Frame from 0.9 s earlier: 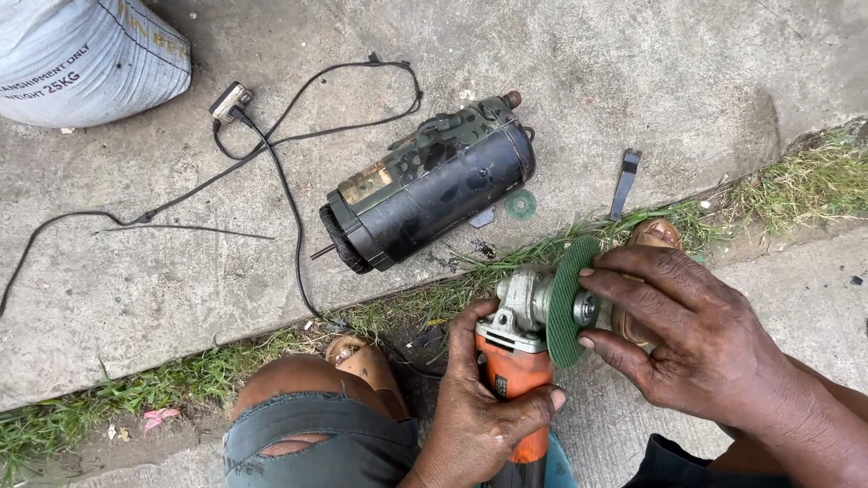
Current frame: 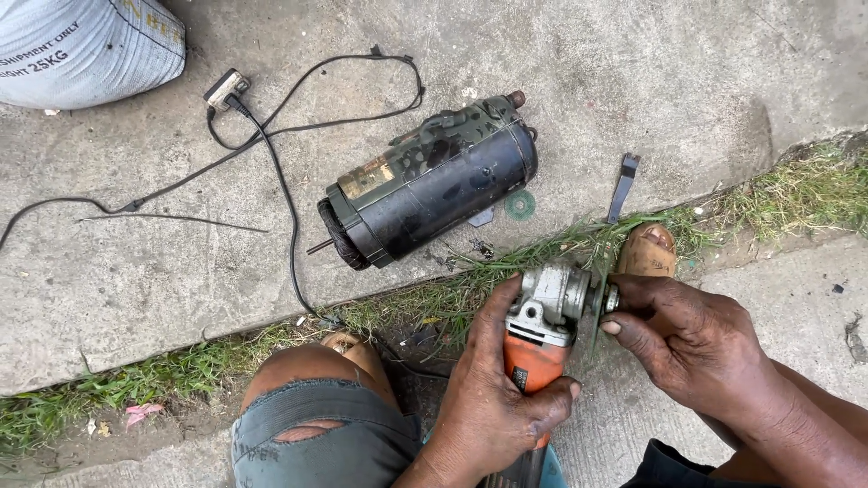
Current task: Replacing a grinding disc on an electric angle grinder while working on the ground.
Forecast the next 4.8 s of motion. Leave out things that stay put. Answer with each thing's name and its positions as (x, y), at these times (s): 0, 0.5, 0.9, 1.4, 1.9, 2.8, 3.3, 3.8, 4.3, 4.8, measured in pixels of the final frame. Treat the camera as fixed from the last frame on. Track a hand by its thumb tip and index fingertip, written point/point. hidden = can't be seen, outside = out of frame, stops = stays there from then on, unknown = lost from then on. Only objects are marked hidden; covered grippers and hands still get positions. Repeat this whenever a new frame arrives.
orange angle grinder: (534, 363) (545, 373) (542, 369) (537, 370) (540, 365) (544, 384) (544, 389) (531, 384) (532, 371) (530, 371)
large green grinding disc: (594, 301) (607, 311) (601, 305) (588, 301) (592, 300) (591, 311) (585, 319) (564, 312) (579, 307) (587, 312)
silver lock nut: (610, 297) (623, 315) (616, 307) (604, 298) (605, 300) (593, 311) (590, 320) (568, 311) (583, 313) (597, 314)
left hand: (567, 390)/(519, 283) (583, 400)/(532, 285) (578, 396)/(531, 285) (574, 390)/(530, 285) (571, 390)/(525, 285) (563, 399)/(533, 295) (565, 406)/(540, 300) (546, 418)/(551, 374) (569, 418)/(518, 302) (568, 410)/(505, 300)
right hand: (610, 328)/(621, 298) (621, 340)/(635, 299) (616, 328)/(635, 299) (598, 314)/(636, 315) (607, 323)/(628, 283) (592, 386)/(600, 260) (584, 395)/(583, 257) (621, 364)/(612, 281) (589, 308)/(625, 307) (602, 309)/(624, 305)

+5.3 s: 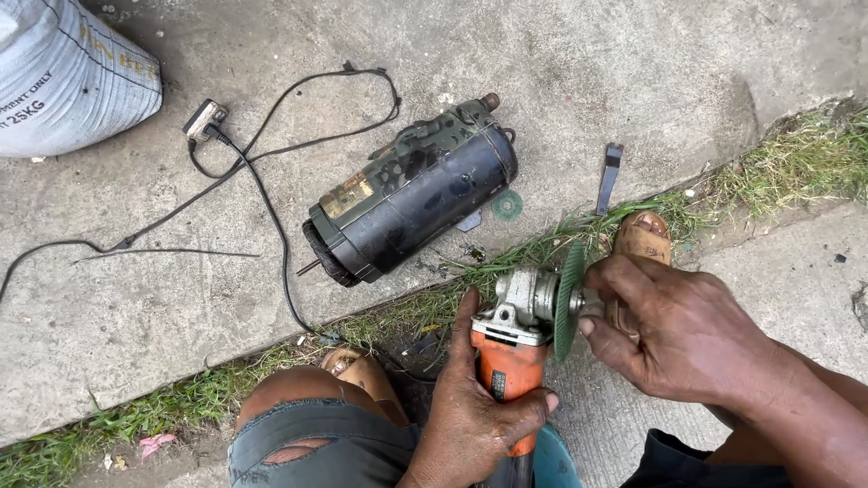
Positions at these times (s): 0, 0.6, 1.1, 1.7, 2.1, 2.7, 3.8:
orange angle grinder: (510, 366) (502, 372) (498, 386) (471, 366) (497, 363) (516, 429) (510, 427)
large green grinding disc: (568, 301) (561, 298) (552, 317) (486, 302) (524, 288) (573, 357) (570, 353)
silver lock nut: (582, 302) (571, 309) (561, 315) (494, 301) (530, 286) (582, 357) (582, 356)
flat metal pin spanner: (609, 179) (609, 179) (609, 179) (606, 175) (695, 117) (742, 315) (626, 358)
left hand: (550, 397)/(473, 294) (533, 397)/(481, 303) (527, 415)/(484, 311) (478, 405)/(440, 316) (500, 379)/(472, 288) (530, 448)/(509, 325) (529, 457)/(508, 331)
right hand: (588, 324)/(596, 295) (578, 379)/(577, 243) (619, 300)/(602, 221) (586, 203)/(612, 206) (692, 164)/(684, 161) (758, 338)/(733, 318) (637, 376)/(630, 368)

